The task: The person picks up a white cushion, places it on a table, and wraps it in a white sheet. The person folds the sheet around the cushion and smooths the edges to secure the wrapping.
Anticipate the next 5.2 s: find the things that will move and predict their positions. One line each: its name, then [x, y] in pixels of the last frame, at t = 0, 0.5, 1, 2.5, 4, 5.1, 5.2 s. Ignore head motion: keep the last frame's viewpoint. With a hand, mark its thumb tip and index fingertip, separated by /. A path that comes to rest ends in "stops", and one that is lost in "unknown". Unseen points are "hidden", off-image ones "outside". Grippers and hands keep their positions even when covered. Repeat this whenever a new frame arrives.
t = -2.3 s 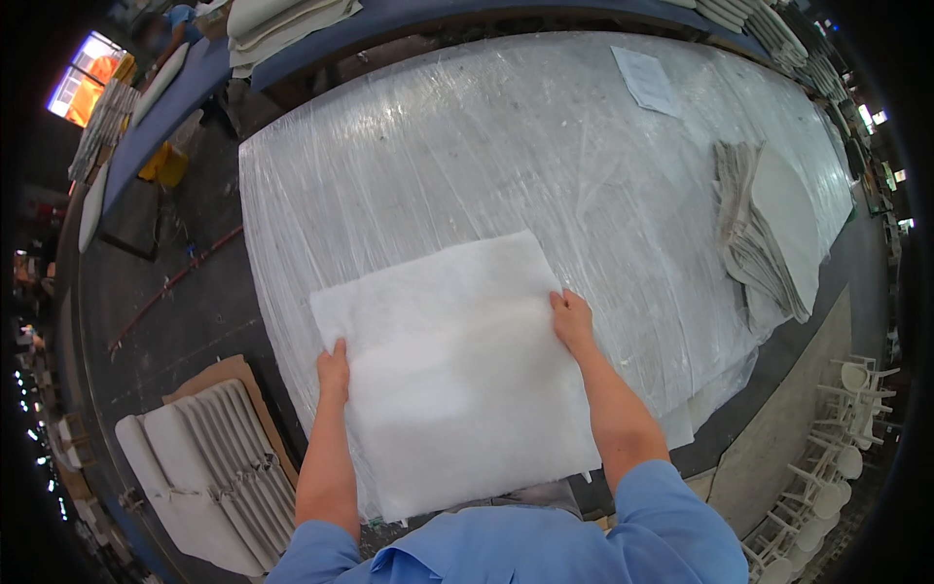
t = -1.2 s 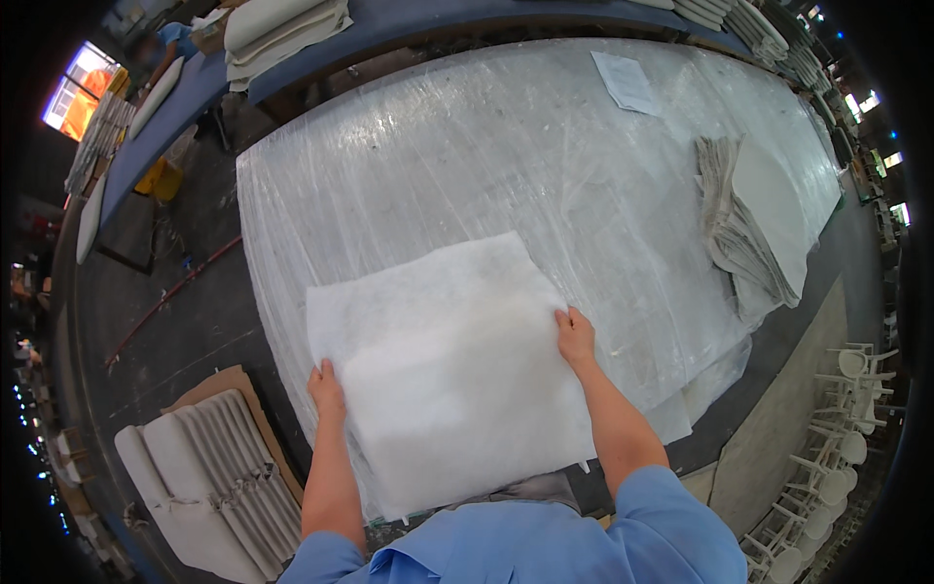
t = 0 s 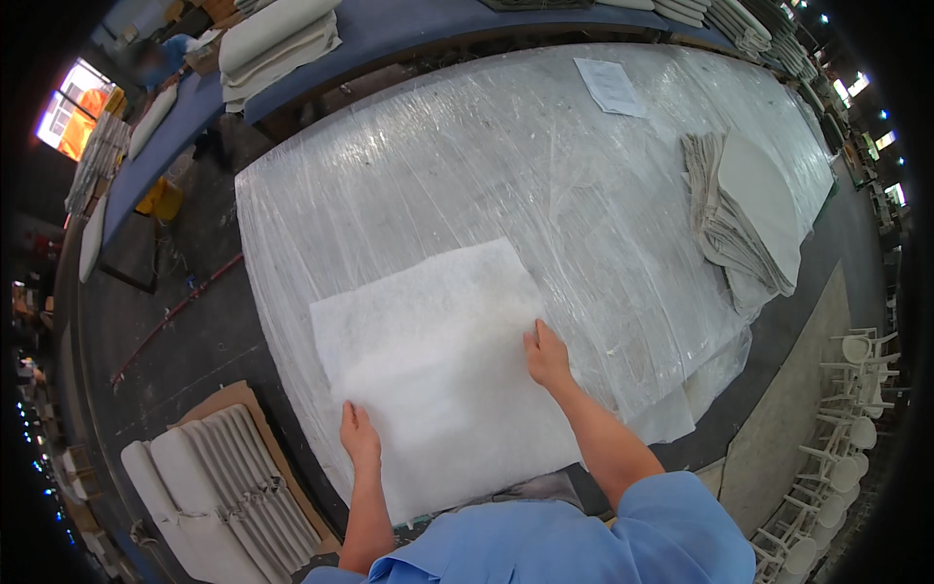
left hand: [358, 404]/[347, 398] [337, 388]/[348, 391] [324, 401]/[328, 403] [368, 432]/[372, 432] [370, 462]/[381, 463] [388, 469]/[388, 466] [389, 469]/[389, 467]
right hand: [529, 330]/[536, 320] [532, 308]/[527, 334] [571, 294]/[562, 312] [539, 335]/[545, 354] [556, 368]/[548, 383] [565, 396]/[569, 398] [565, 398]/[568, 398]

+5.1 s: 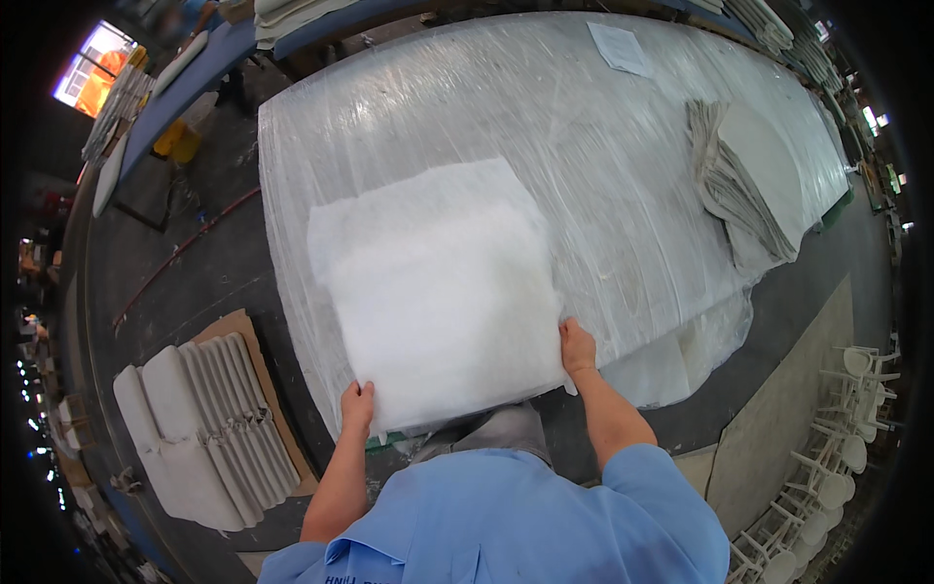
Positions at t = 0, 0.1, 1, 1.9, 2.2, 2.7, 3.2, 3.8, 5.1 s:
left hand: [371, 381]/[371, 380] [371, 381]/[372, 381] [370, 377]/[371, 379] [370, 379]/[372, 381] [371, 379]/[373, 383] [376, 375]/[378, 374] [362, 372]/[370, 377] [352, 379]/[368, 381] [343, 331]/[356, 340]
right hand: [560, 323]/[564, 327] [560, 326]/[563, 326] [563, 321]/[555, 342] [553, 304]/[558, 308] [584, 294]/[583, 290] [555, 282]/[539, 301] [556, 303]/[538, 321] [577, 325]/[557, 341] [535, 250]/[531, 272]

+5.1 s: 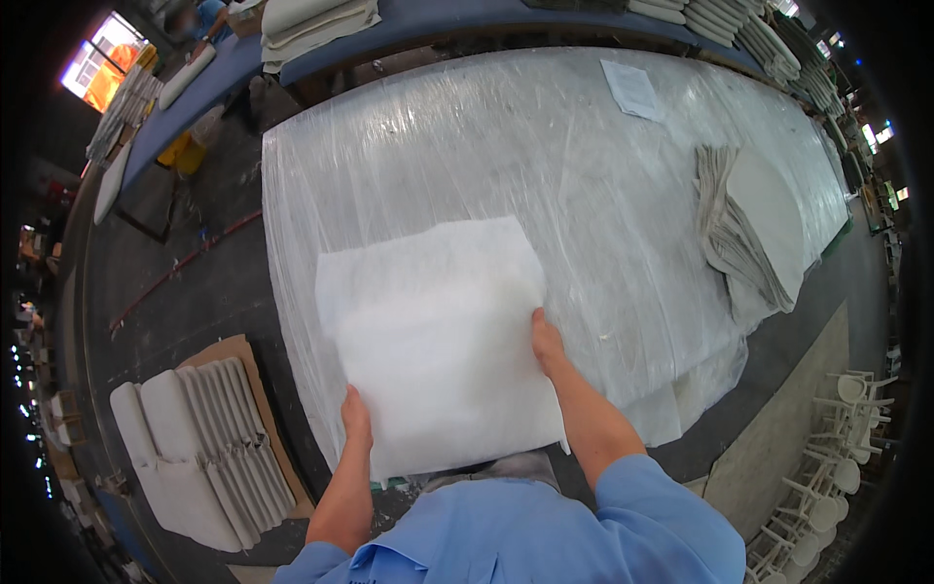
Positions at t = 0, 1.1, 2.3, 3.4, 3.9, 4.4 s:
left hand: [346, 381]/[358, 387] [335, 354]/[344, 356] [343, 329]/[346, 327] [336, 335]/[326, 329] [420, 322]/[415, 299] [378, 294]/[380, 297]
right hand: [536, 308]/[531, 326] [540, 286]/[535, 303] [535, 282]/[529, 302] [514, 312]/[528, 289] [452, 308]/[454, 287] [478, 271]/[481, 268]

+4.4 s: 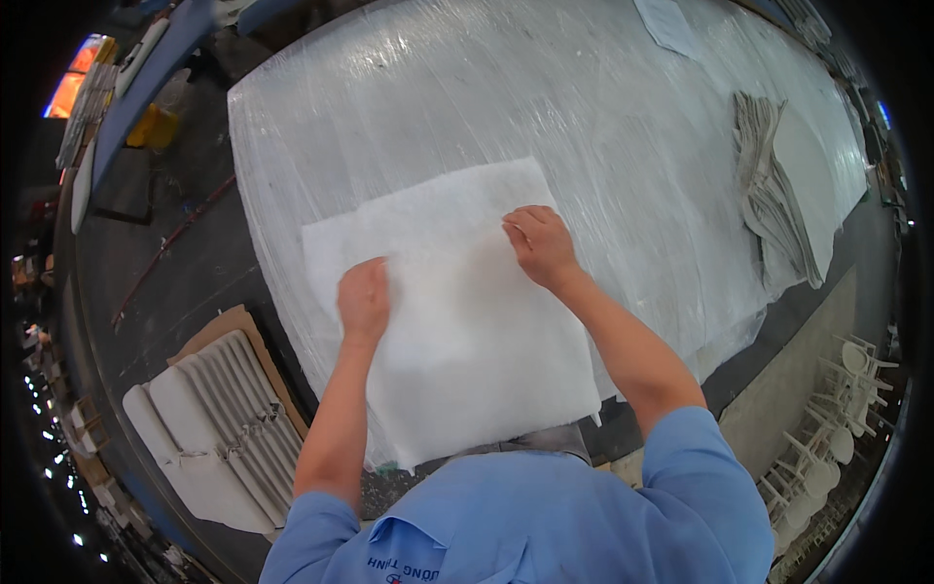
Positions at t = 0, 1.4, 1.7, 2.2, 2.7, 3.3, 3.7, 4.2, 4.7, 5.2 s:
white cushion wrapped in white batting sheet: [458, 314] [462, 343] [460, 365] [482, 344] [492, 333] [451, 425] [447, 409] [488, 397] [464, 426] [473, 397]
left hand: [383, 269]/[384, 268] [323, 338]/[342, 339] [305, 380]/[322, 357] [254, 388]/[276, 349] [278, 374]/[312, 343] [285, 396]/[321, 372] [294, 414]/[340, 400] [262, 361]/[317, 350] [514, 473]/[486, 440] [510, 420]/[473, 378]
right hand: [503, 232]/[505, 226] [587, 276]/[579, 286] [590, 340]/[594, 307] [634, 409]/[648, 377] [748, 444]/[810, 364] [457, 450]/[458, 394] [441, 358]/[432, 330] [457, 352]/[458, 333] [441, 363]/[448, 346] [464, 335]/[463, 319]

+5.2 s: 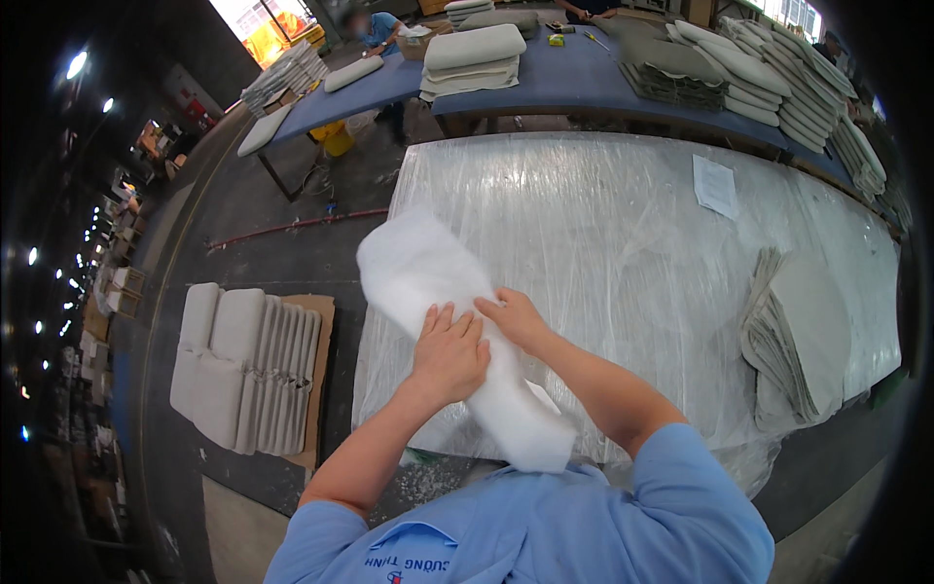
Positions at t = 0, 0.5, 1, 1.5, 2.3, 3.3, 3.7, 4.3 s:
white cushion wrapped in white batting sheet: [464, 339] [463, 351] [450, 355] [457, 359] [459, 357] [461, 346] [458, 343] [452, 343]
left hand: [477, 345]/[470, 318] [473, 345]/[467, 318] [477, 354]/[471, 324] [513, 418]/[515, 406] [518, 431]/[517, 391] [545, 434]/[524, 380] [550, 438]/[523, 378] [538, 439]/[517, 378]
right hand: [477, 298]/[482, 308] [522, 349]/[518, 350] [506, 373]/[507, 376] [524, 378]/[516, 390] [549, 382]/[535, 413] [532, 400]/[522, 395] [526, 418]/[522, 403] [513, 409]/[508, 391]

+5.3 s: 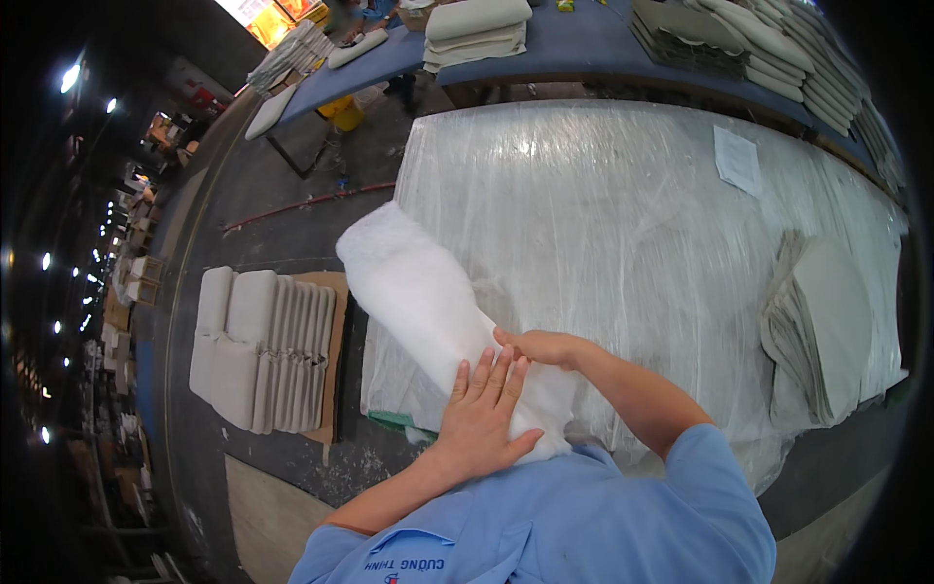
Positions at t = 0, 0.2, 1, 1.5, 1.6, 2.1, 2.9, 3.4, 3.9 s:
white cushion wrapped in white batting sheet: [450, 330] [446, 322] [449, 324] [441, 326] [446, 323] [452, 306] [443, 323] [444, 330] [446, 332]
left hand: [535, 433]/[515, 363] [536, 432]/[521, 362] [472, 361]/[447, 315] [468, 352]/[450, 312] [469, 351]/[452, 309] [486, 348]/[465, 298] [426, 317]/[424, 283] stops
right hand: [496, 343]/[503, 348] [489, 350]/[484, 350] [478, 351]/[494, 344] [471, 342]/[482, 327] [473, 335]/[486, 322] [470, 285]/[470, 292] [445, 303]/[453, 299] [445, 311]/[459, 311] [454, 282]/[468, 291]

